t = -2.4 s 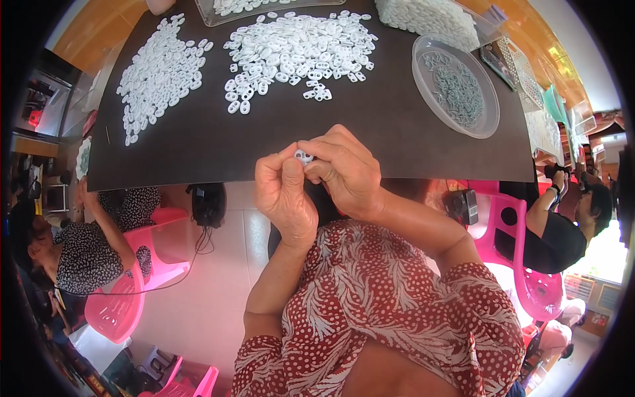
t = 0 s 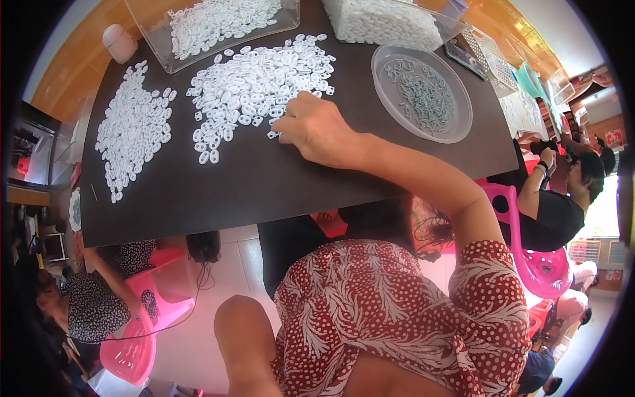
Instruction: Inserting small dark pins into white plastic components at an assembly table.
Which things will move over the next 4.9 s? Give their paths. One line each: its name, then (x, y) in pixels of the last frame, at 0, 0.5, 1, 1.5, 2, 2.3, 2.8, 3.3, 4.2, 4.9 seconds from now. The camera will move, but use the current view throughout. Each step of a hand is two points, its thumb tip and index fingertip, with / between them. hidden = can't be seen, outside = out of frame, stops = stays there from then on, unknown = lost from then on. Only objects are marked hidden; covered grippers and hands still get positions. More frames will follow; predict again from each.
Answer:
white two-hole plastic base: (273, 134) (275, 135) (284, 172) (290, 175) (295, 176) (292, 174) (296, 168) (291, 177) (287, 187) (286, 191)
right hand: (290, 133)/(288, 128) (281, 137)/(287, 135) (300, 171)/(296, 172) (398, 69)/(394, 67) (388, 70)/(390, 70) (390, 83)/(394, 83) (312, 174)/(317, 171) (308, 184)/(314, 180) (306, 186)/(309, 184) (303, 191)/(308, 189)

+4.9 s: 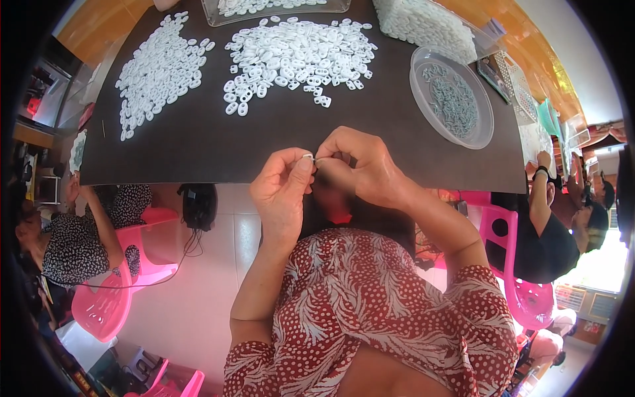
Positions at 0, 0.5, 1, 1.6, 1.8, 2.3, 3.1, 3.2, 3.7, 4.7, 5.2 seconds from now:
white two-hole plastic base: (308, 157) (309, 161) (302, 153) (302, 154) (295, 149) (292, 150) (286, 153) (284, 153) (278, 148) (285, 148) (293, 151)
small dark pin: (316, 160) (315, 163) (308, 154) (307, 153) (302, 147) (299, 151) (295, 154) (292, 152) (286, 147) (292, 146) (301, 150)
white oval plastic cover: hidden hidden hidden hidden hidden (263, 96) (278, 110) (280, 117) (295, 127) (304, 140) (311, 141)
left hand: (306, 157)/(309, 155) (310, 161)/(311, 160) (301, 154)/(305, 150) (303, 158)/(304, 151) (293, 150)/(295, 141) (287, 154)/(287, 145) (283, 155)/(286, 146) (281, 155)/(283, 146) (276, 150)/(278, 145) (282, 147)/(285, 144) (291, 153)/(291, 144)
right hand: (325, 161)/(329, 160) (324, 163)/(327, 166) (318, 151)/(319, 157) (314, 154)/(318, 158) (328, 115)/(324, 110) (283, 90)/(264, 91) (285, 111)/(288, 105) (287, 117)/(293, 111) (299, 132)/(294, 120) (312, 136)/(315, 133) (322, 137)/(319, 133)

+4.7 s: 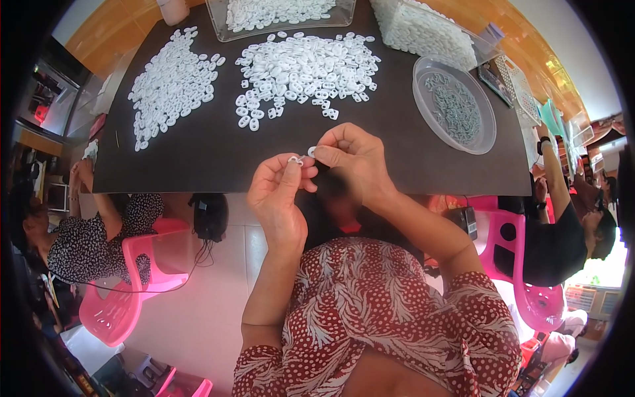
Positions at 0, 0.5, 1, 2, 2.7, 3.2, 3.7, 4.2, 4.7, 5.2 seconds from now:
white two-hole plastic base: (295, 160) (302, 162) (308, 168) (310, 167) (316, 168) (320, 170) (323, 174) (319, 176) (317, 180) (320, 186)
small dark pin: (302, 158) (310, 161) (313, 164) (313, 164) (317, 164) (322, 166) (325, 170) (321, 171) (317, 175) (320, 183)
white oval plastic cover: (313, 152) (319, 152) (317, 154) (312, 161) (317, 163) (321, 165) (325, 169) (321, 170) (317, 174) (320, 182)
left hand: (293, 159)/(295, 156) (301, 164)/(301, 156) (308, 169)/(304, 162) (310, 169)/(307, 158) (307, 164)/(309, 152) (312, 170)/(315, 155) (314, 174)/(317, 163) (311, 178)/(312, 160) (307, 185)/(305, 167) (310, 194)/(308, 175)
right hand: (320, 148)/(323, 146) (329, 149)/(327, 145) (327, 150)/(326, 146) (325, 161)/(322, 156) (323, 174)/(323, 159) (328, 175)/(328, 160) (330, 177)/(331, 160) (328, 179)/(329, 162) (321, 183)/(324, 165) (318, 189)/(325, 170)

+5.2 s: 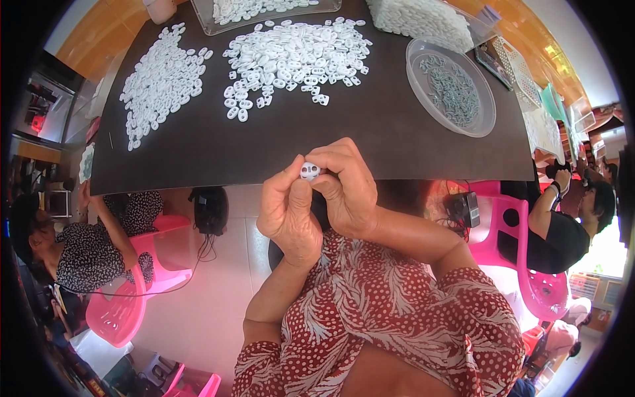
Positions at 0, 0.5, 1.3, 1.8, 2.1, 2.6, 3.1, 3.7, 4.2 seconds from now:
white two-hole plastic base: (310, 174) (307, 170) outside hidden hidden hidden hidden hidden hidden
white oval plastic cover: (310, 169) (307, 168) outside hidden hidden hidden hidden hidden hidden
white two-hole plastic base: hidden hidden (304, 93) (316, 112) (314, 132) hidden hidden hidden hidden
small dark pin: hidden hidden hidden hidden hidden hidden hidden (369, 107) (320, 121)
left hand: (300, 182)/(297, 163) (301, 179)/(298, 163) (305, 111)/(311, 105) (307, 113)/(306, 109) (309, 128)/(310, 129) (315, 145)/(318, 148) (326, 155)/(325, 155) (336, 132)/(337, 119) (319, 123)/(320, 123)
right hand: (308, 176)/(314, 156) (309, 172)/(313, 159) outside (390, 41)/(387, 35) (373, 115)/(374, 109) (436, 93)/(434, 91) (429, 88)/(431, 88) (380, 109)/(376, 101) (325, 122)/(324, 113)

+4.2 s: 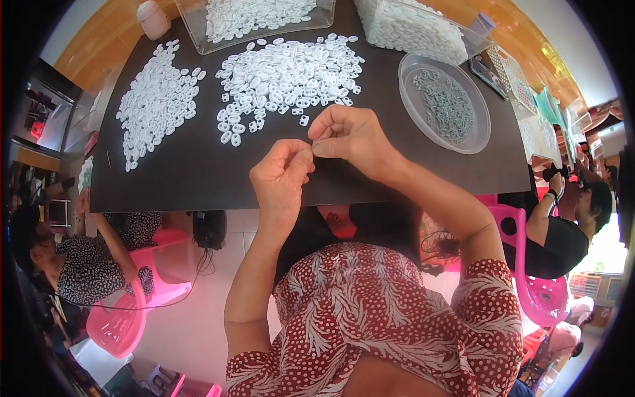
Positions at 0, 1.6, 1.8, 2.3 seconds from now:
small dark pin: (313, 146) (298, 162) stops
left hand: (311, 148)/(312, 148) (294, 168)/(291, 154) (294, 169)/(291, 155) (292, 172)/(292, 160)
right hand: (317, 147)/(317, 137) (306, 160)/(306, 152) (306, 162)/(306, 154) (306, 167)/(304, 157)

